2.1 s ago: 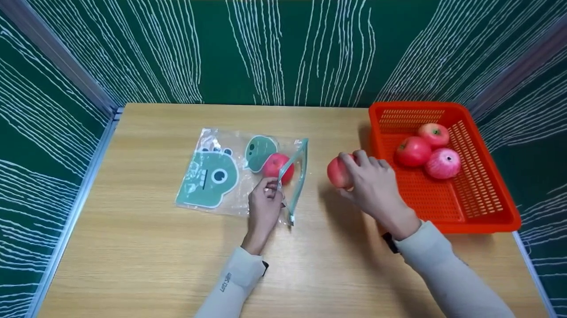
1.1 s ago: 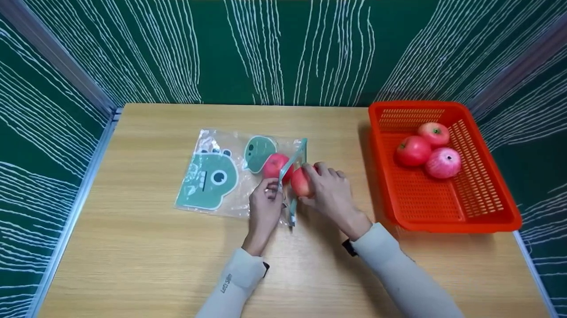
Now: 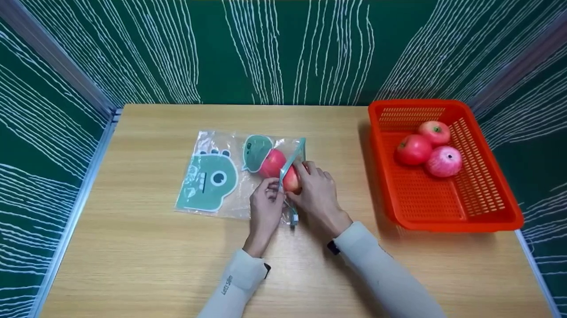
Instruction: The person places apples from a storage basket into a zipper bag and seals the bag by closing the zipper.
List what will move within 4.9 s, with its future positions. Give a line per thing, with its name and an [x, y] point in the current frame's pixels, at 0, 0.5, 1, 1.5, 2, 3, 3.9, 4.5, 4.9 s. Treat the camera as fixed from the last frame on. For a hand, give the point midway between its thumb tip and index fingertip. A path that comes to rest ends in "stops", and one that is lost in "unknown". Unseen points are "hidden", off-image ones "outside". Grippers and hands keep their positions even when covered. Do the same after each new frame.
red apple: [292, 178] [289, 177] [285, 178] [283, 177] [282, 174] [277, 174] stops
right hand: [301, 175] [297, 173] [294, 173] [290, 169] [296, 172] [337, 178] [381, 174] [411, 171] [426, 167]

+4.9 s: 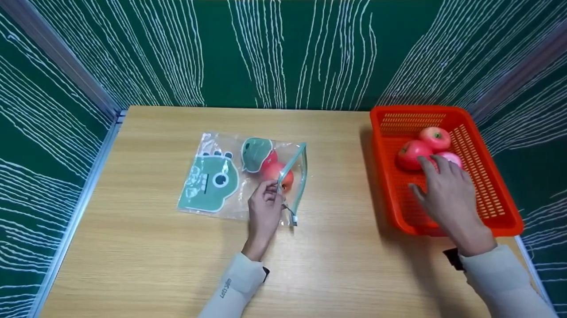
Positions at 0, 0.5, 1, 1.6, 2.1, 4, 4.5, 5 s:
right hand: [426, 173] [441, 168] [450, 165] [456, 164] [455, 164] unknown

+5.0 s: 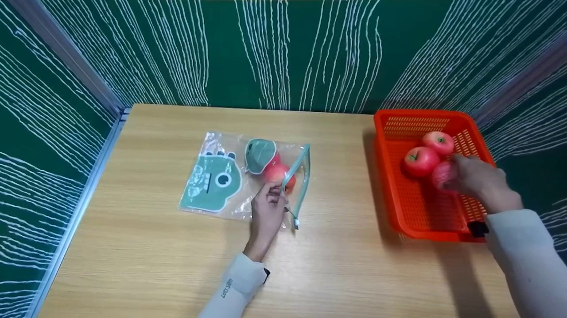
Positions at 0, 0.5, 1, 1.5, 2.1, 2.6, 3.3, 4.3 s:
pink striped apple: [447, 178] [442, 175] [434, 171] [420, 166] [401, 164] [383, 169] [351, 182] [312, 183]
right hand: [455, 171] [454, 172] [445, 169] [428, 166] [410, 164] [390, 169] [360, 185] [321, 181]

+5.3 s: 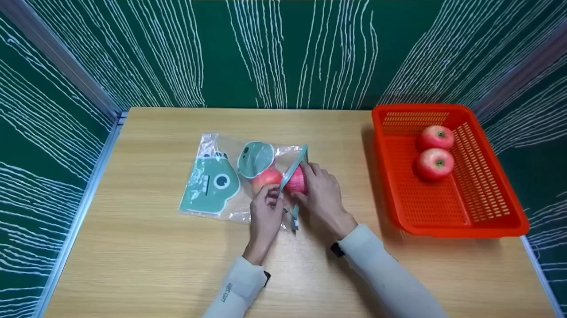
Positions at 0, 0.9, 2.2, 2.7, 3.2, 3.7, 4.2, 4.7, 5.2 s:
pink striped apple: [296, 180] [288, 183] stops
right hand: [308, 176] [297, 181] [306, 185] [327, 195] [348, 195] [372, 190] [392, 184] [407, 181] [424, 176]

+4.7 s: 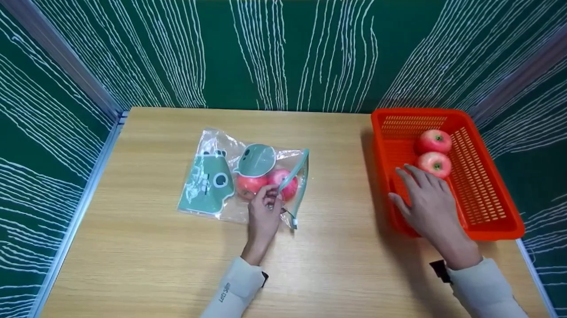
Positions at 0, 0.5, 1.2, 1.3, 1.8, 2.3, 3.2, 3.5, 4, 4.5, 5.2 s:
right hand: [405, 183] [422, 179] [443, 173] [445, 172] [450, 166] [449, 165] [444, 169] [439, 169] [436, 173] [436, 170] [432, 168]

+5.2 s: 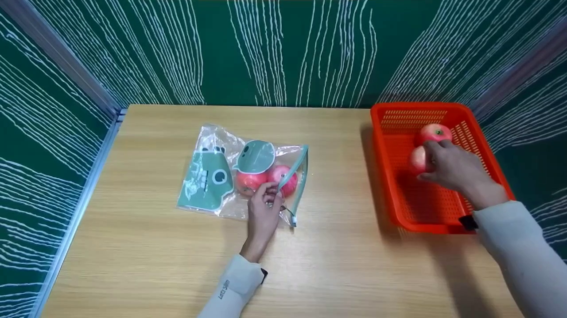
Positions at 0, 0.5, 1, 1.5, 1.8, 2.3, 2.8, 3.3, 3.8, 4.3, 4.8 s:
red apple: [423, 160] [416, 159] [409, 158] [391, 160] [380, 164] [356, 172] [341, 180] [325, 184] [313, 184] [307, 183] [297, 184]
right hand: [432, 163] [424, 162] [419, 161] [403, 162] [389, 164] [366, 174] [351, 182] [335, 185] [323, 183] [316, 181] [307, 181]

